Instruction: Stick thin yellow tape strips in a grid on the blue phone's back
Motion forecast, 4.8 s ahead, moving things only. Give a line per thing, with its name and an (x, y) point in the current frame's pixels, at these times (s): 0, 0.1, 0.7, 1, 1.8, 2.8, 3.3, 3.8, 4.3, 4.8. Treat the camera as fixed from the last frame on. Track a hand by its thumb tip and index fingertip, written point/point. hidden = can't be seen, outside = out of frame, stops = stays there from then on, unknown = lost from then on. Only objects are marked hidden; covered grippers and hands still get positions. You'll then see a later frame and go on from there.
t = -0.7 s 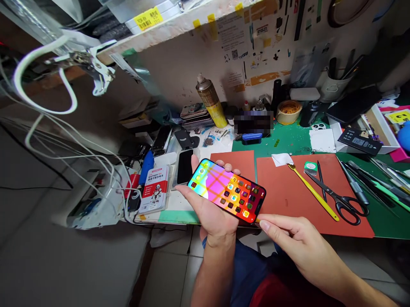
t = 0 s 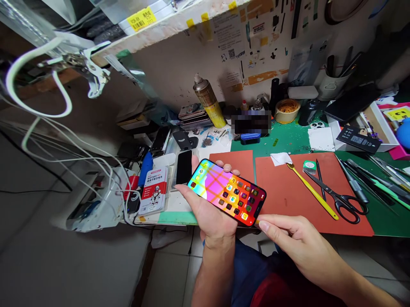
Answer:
blue smartphone: (227, 192) (228, 192) (241, 207) (237, 199) stops
thin roll of yellow tape: hidden hidden (260, 248) (257, 248) (255, 251) (265, 254) (265, 250) (261, 244) stops
left hand: (176, 181)/(199, 156) (179, 180)/(202, 155) (230, 195)/(229, 191) (230, 191)/(222, 182) (226, 195)/(215, 180) (248, 230)/(244, 212) (246, 230)/(243, 214) (243, 228)/(245, 219) (243, 230)/(247, 223) (248, 229)/(241, 213)
right hand: (259, 226)/(256, 241) (259, 226)/(256, 241) (260, 236)/(257, 254) (262, 248)/(257, 233) (257, 257)/(258, 264) (266, 257)/(277, 283) (269, 255)/(276, 278) (263, 247)/(272, 269) stops

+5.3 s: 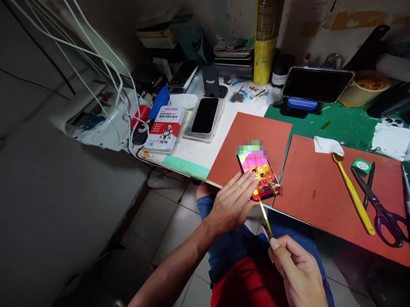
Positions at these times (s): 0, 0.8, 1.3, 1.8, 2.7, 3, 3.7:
thin roll of yellow tape: (268, 233) (269, 232) (269, 233) (268, 232) (265, 227) (265, 225) (261, 215)
left hand: (258, 203)/(259, 182) (260, 203)/(259, 184) (260, 203)/(260, 185) (257, 202)/(260, 190) (252, 200)/(262, 204) (246, 213)/(256, 203) (271, 220)/(267, 211)
right hand: (273, 241)/(274, 262) (273, 240)/(276, 263) (271, 240)/(275, 263) (271, 237)/(275, 261) (269, 230)/(273, 253) (269, 230)/(271, 254) (406, 211)/(387, 210)

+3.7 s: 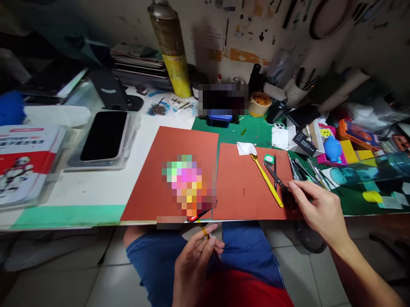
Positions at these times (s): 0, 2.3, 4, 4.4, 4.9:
blue smartphone: (189, 188) (189, 188) (189, 188) (193, 190) (197, 193)
thin roll of yellow tape: (207, 235) (205, 272) hidden hidden hidden
left hand: (216, 236)/(214, 225) (208, 261)/(201, 264) (139, 248)/(151, 228) (191, 202)/(220, 190) (176, 203)/(212, 179)
right hand: (293, 188)/(287, 190) (251, 282)/(241, 268) (314, 51)/(319, 64) (274, 217)/(262, 203) (241, 228)/(232, 213)

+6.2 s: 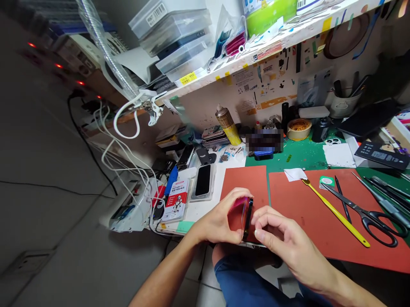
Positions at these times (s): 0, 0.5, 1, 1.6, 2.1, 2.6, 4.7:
blue smartphone: (245, 218) (240, 217) (241, 217) (244, 215) (247, 214) (262, 226) (260, 241)
left hand: (247, 241)/(254, 199) (247, 243)/(250, 198) (250, 243)/(252, 196) (253, 245)/(250, 196) (251, 246)/(250, 194) (256, 253)/(260, 198) (228, 221)/(233, 204)
right hand: (254, 228)/(259, 241) (245, 221)/(250, 234) (245, 220)/(248, 231) (249, 215)/(267, 225) (263, 216)/(273, 224) (273, 245)/(278, 208) (263, 279)/(273, 245)

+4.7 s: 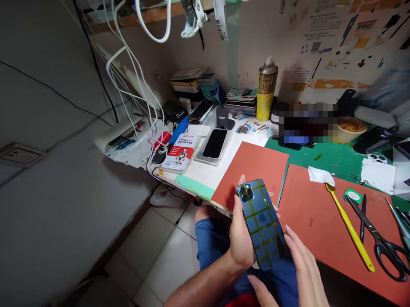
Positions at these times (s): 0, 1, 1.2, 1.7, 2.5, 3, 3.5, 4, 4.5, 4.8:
blue smartphone: (261, 223) (258, 210) (253, 198) (252, 192) (252, 195) (247, 192) (250, 194) (259, 215) (264, 236) (261, 236)
small white wipe: (321, 177) (321, 177) (321, 177) (320, 173) (333, 146) (321, 169) (310, 190) stops
left hand: (237, 194)/(243, 179) (237, 182)/(245, 170) (236, 176)/(244, 165) (234, 174)/(240, 161) (232, 174)/(239, 162) (229, 174)/(235, 162) (229, 175)/(237, 162) (236, 186)/(247, 171) (242, 198)/(249, 185) (241, 199)/(252, 189)
right hand: (258, 259)/(283, 235) (301, 265)/(291, 261) (371, 259)/(357, 256) (336, 166)/(336, 172) (334, 136)/(331, 142) (333, 94)/(338, 88) (327, 191)/(315, 188) (281, 222)/(276, 212) (287, 217)/(286, 232) (286, 231)/(281, 235)

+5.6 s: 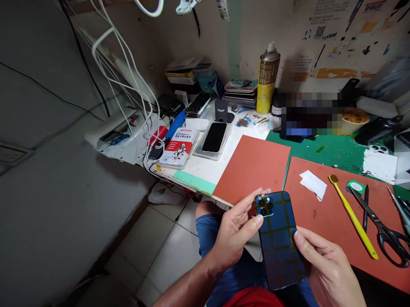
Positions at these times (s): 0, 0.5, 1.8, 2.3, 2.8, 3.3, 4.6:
left hand: (263, 216)/(263, 190) (259, 211)/(264, 194) (251, 197)/(263, 194) (267, 215)/(261, 189) (266, 216)/(263, 191) (276, 214)/(262, 190) (283, 224)/(264, 194)
right hand: (294, 234)/(279, 222) (293, 237)/(282, 221) (294, 246)/(282, 226) (292, 244)/(282, 226) (292, 245)/(281, 228) (288, 240)/(277, 230) (290, 230)/(278, 224)

